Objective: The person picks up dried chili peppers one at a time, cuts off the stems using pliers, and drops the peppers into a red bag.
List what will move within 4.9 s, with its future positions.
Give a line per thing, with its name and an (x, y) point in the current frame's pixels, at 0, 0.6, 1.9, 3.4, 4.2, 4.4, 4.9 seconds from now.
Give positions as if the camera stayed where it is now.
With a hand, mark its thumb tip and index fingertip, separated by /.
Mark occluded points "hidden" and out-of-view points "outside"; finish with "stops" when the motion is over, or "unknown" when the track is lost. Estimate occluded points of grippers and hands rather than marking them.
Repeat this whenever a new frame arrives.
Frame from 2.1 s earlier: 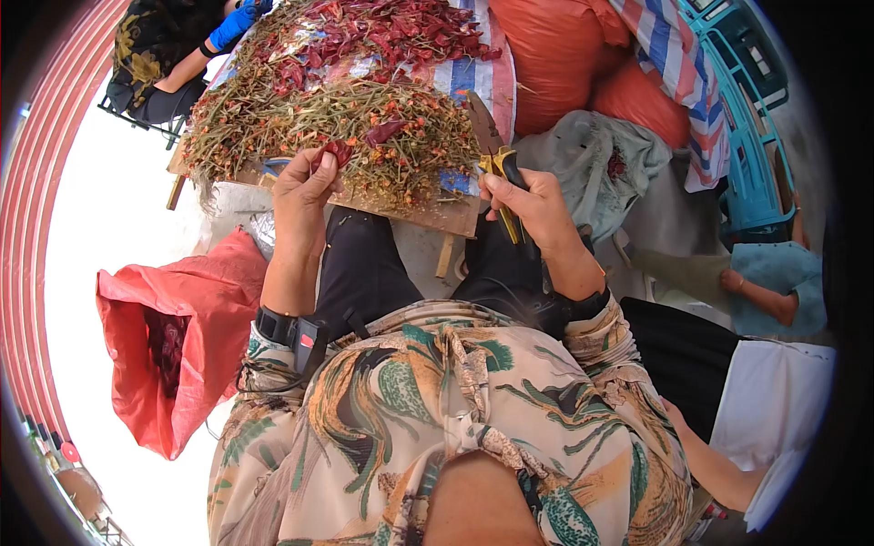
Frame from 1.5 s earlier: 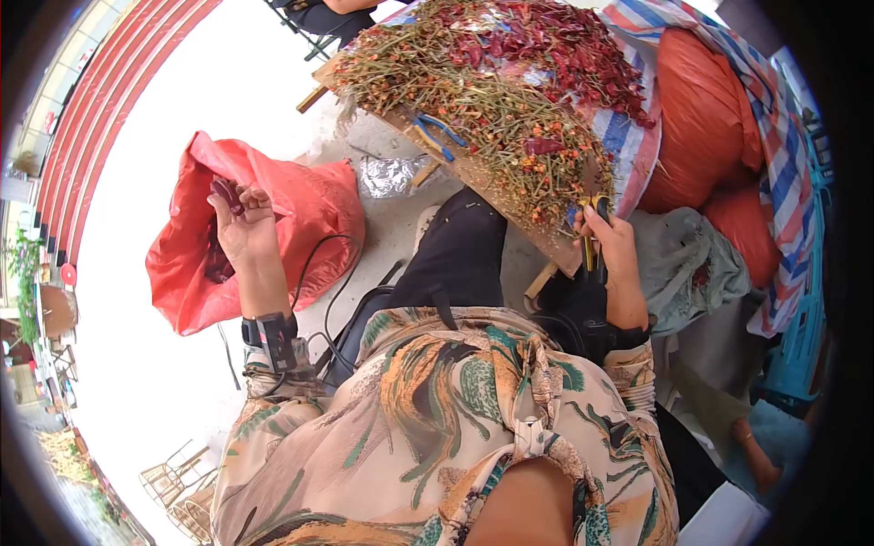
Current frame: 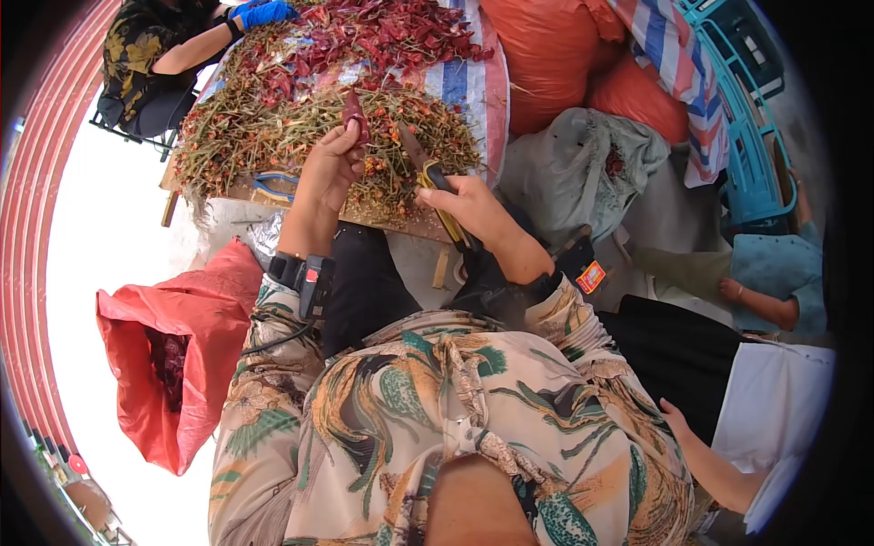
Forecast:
yellow and black pliers: (429, 172) (416, 196) (431, 208) (404, 153) (420, 136) (415, 128) (400, 129)
dried red chili pepper: (354, 116) (343, 132) (286, 133) hidden hidden hidden hidden
dried red chili pepper: hidden hidden hidden hidden (289, 78) (299, 66) (327, 106)
left hand: (353, 120)/(355, 129) (340, 127)/(346, 133) (287, 125)/(289, 129) (373, 121)/(367, 112) (293, 82)/(281, 83) (305, 69)/(296, 65) (330, 116)/(326, 101)
right hand: (422, 191)/(430, 206) (420, 228)/(428, 222) (429, 237)/(437, 252) (417, 166)/(402, 182) (431, 152)/(417, 159) (424, 144)/(413, 151) (414, 159)/(419, 143)

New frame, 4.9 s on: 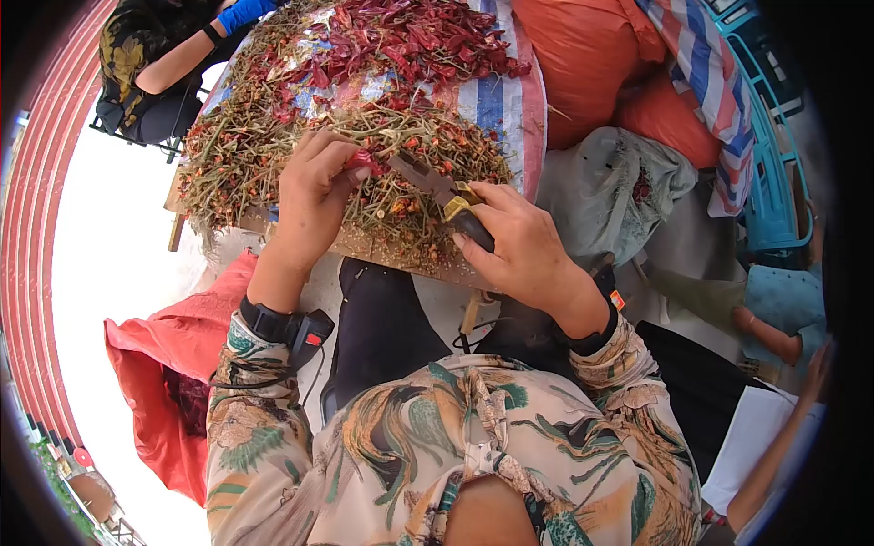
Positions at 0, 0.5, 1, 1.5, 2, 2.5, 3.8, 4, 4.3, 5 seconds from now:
yellow and black pliers: (451, 198) (481, 270) (481, 273) (469, 280) (460, 286) (468, 275) (473, 285) (490, 294) (499, 252) (434, 213)
dried red chili pepper: (361, 161) (388, 240) (394, 200) (383, 190) (379, 187) (389, 181) (391, 182) (360, 170) (289, 140) (342, 167)
left hand: (365, 172)/(359, 155) (377, 246)/(382, 228) (415, 221)/(411, 201) (391, 183)/(396, 182) (382, 170)/(389, 181) (399, 168)/(400, 174) (416, 174)/(408, 174) (384, 159)/(375, 162) (298, 123)/(308, 128) (364, 171)/(358, 167)
right hand: (468, 239)/(472, 216) (491, 305)/(504, 288) (480, 308)/(487, 303) (467, 314)/(472, 326) (469, 310)/(455, 320) (468, 304)/(464, 311) (481, 301)/(472, 320) (491, 317)/(484, 334) (493, 278)/(488, 284) (440, 229)/(424, 238)

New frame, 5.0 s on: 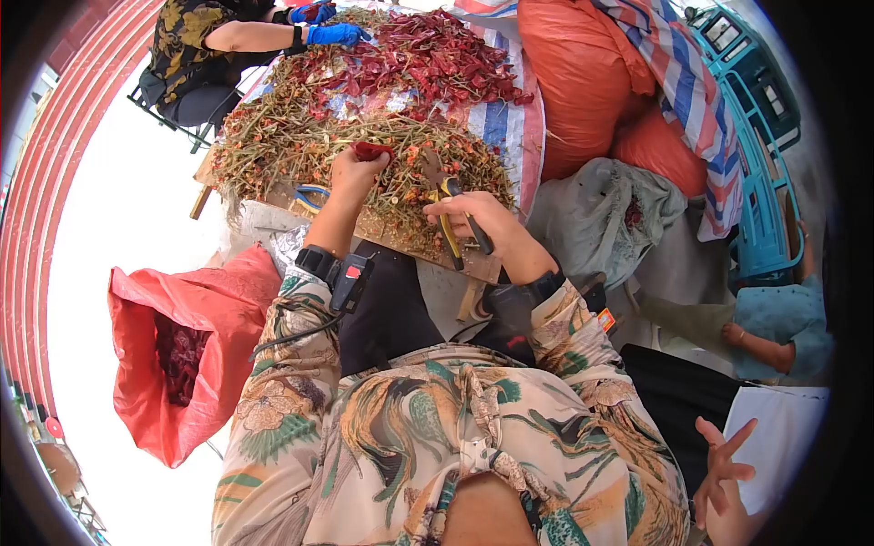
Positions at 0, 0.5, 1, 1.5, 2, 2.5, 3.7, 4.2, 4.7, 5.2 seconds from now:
yellow and black pliers: (442, 188) (446, 207) (455, 216) (458, 213) (521, 252) (538, 257) (539, 249) (473, 224) (514, 244) (524, 245)
dried red chili pepper: (370, 150) (360, 141) (220, 239) hidden hidden hidden hidden hidden hidden hidden
dried red chili pepper: hidden hidden hidden hidden hidden hidden (330, 99) (387, 163) (436, 205) (447, 215)
left hand: (388, 154)/(383, 153) (377, 136)/(375, 136) (216, 241)/(225, 231) (235, 268)/(257, 256) (369, 260)/(377, 258) (398, 263)/(406, 264) (339, 106)/(330, 101) (403, 172)/(384, 162) (456, 219)/(448, 201) (460, 228)/(460, 209)
right hand: (447, 200)/(433, 211) (448, 226)/(440, 231) (461, 231)/(448, 237) (468, 227)/(451, 233) (533, 266)/(517, 271) (548, 272)/(539, 275) (551, 267)/(536, 269) (478, 257)/(477, 241) (525, 284)/(531, 258) (538, 285)/(542, 262)

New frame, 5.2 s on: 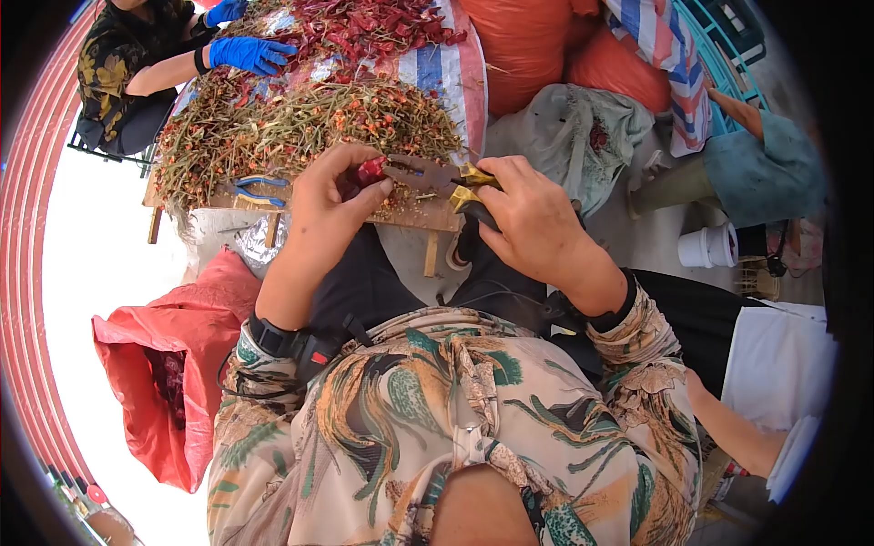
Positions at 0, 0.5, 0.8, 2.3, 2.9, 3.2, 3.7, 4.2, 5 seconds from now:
yellow and black pliers: (460, 184) (447, 187) (448, 186) (450, 186) (441, 187) (438, 184) (439, 185) (440, 192) (433, 211)
left hand: (383, 182)/(379, 162) (356, 174)/(361, 169) (352, 172)/(353, 172) (346, 168)/(351, 169) (343, 170)/(347, 169) (343, 170)/(349, 169) (345, 167)/(346, 167) (347, 170)/(347, 168) (346, 180)/(346, 169)
right hand: (486, 226)/(485, 200) (477, 228)/(478, 204) (479, 226)/(478, 202) (467, 219)/(472, 203) (461, 227)/(467, 202) (462, 226)/(466, 200) (466, 224)/(467, 201) (472, 230)/(469, 205) (452, 247)/(449, 245)

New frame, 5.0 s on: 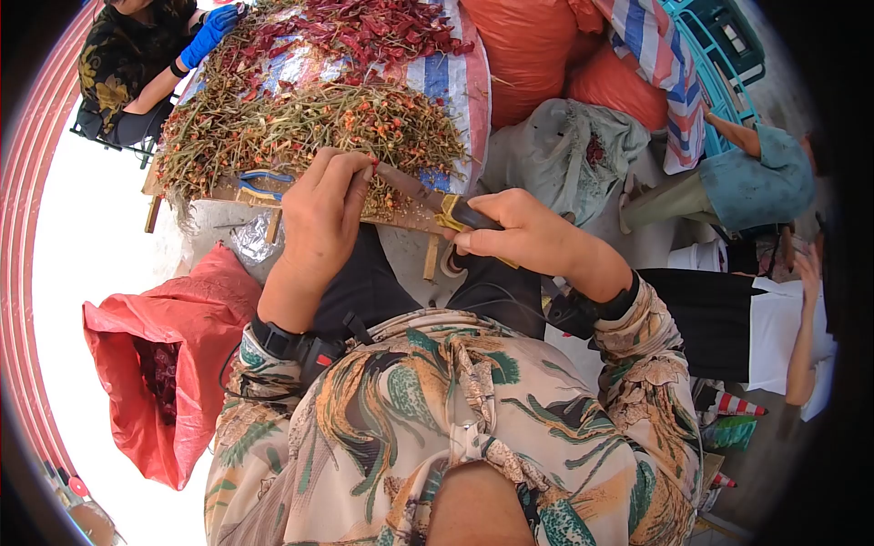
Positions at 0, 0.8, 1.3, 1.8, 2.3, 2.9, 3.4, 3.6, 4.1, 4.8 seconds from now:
yellow and black pliers: (447, 209) (448, 194) (418, 194) (419, 185) (424, 183) (433, 212) (446, 159) (448, 142) (457, 156) (463, 148)
dried red chili pepper: (371, 165) (360, 175) (323, 195) (330, 186) (339, 178) (354, 176) (349, 182) (365, 163) (382, 146) (378, 167)
left hand: (367, 173)/(367, 162) (350, 165)/(355, 163) (310, 173)/(320, 172) (324, 174)/(329, 176) (332, 173)/(338, 175) (339, 179)/(341, 179) (343, 164)/(349, 169) (365, 145)/(368, 154) (380, 127)/(383, 134) (385, 145)/(390, 151)
right hand: (465, 244)/(459, 243) (459, 225)/(450, 235) (426, 227)/(422, 224) (448, 222)/(447, 196) (466, 212)/(465, 200) (444, 245)/(450, 250) (461, 194)/(468, 177) (461, 172)/(471, 161) (476, 184)/(481, 173) (496, 162)/(494, 151)

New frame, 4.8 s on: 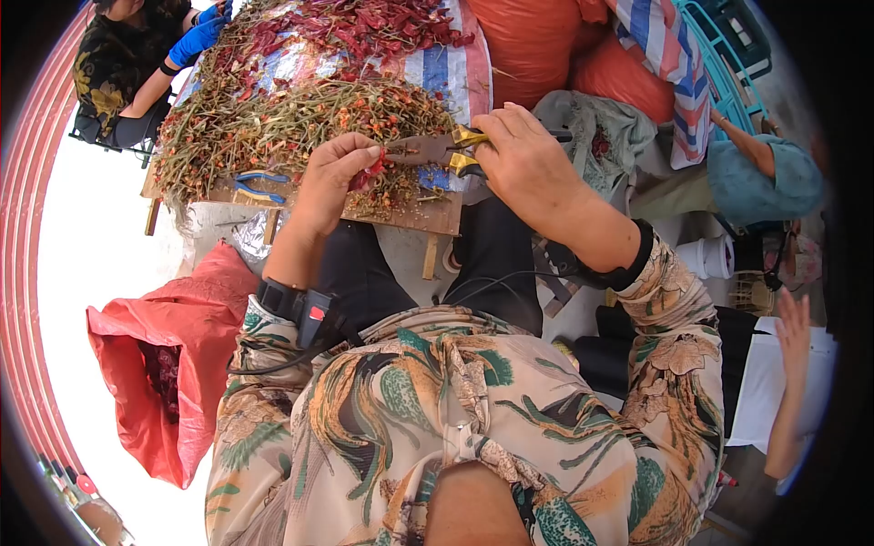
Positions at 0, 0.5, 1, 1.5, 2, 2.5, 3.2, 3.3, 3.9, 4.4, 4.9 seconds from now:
yellow and black pliers: (456, 150) (452, 163) (451, 191) (453, 196) (450, 199) (437, 204) (432, 151) (430, 151) (419, 139) (415, 134) (439, 112)
dried red chili pepper: (369, 171) (366, 178) (377, 163) (380, 164) (374, 163) (372, 154) (186, 232) (134, 293) hidden hidden hidden
left hand: (375, 148)/(381, 154) (372, 158)/(377, 162) (369, 158)/(373, 159) (372, 165)/(369, 160) (370, 166)/(367, 160) (363, 149)/(367, 151) (175, 230)/(179, 221) (127, 290)/(127, 281) (185, 255)/(177, 241) (380, 102)/(373, 93) (351, 62)/(339, 63)
right hand: (492, 165)/(490, 152) (491, 184)/(490, 173) (463, 221)/(482, 227) (466, 228)/(478, 226) (463, 233)/(480, 238) (441, 230)/(448, 246) (427, 167)/(421, 171) (426, 168)/(419, 171) (437, 154)/(411, 168) (434, 151)/(412, 162) (456, 130)/(438, 138)

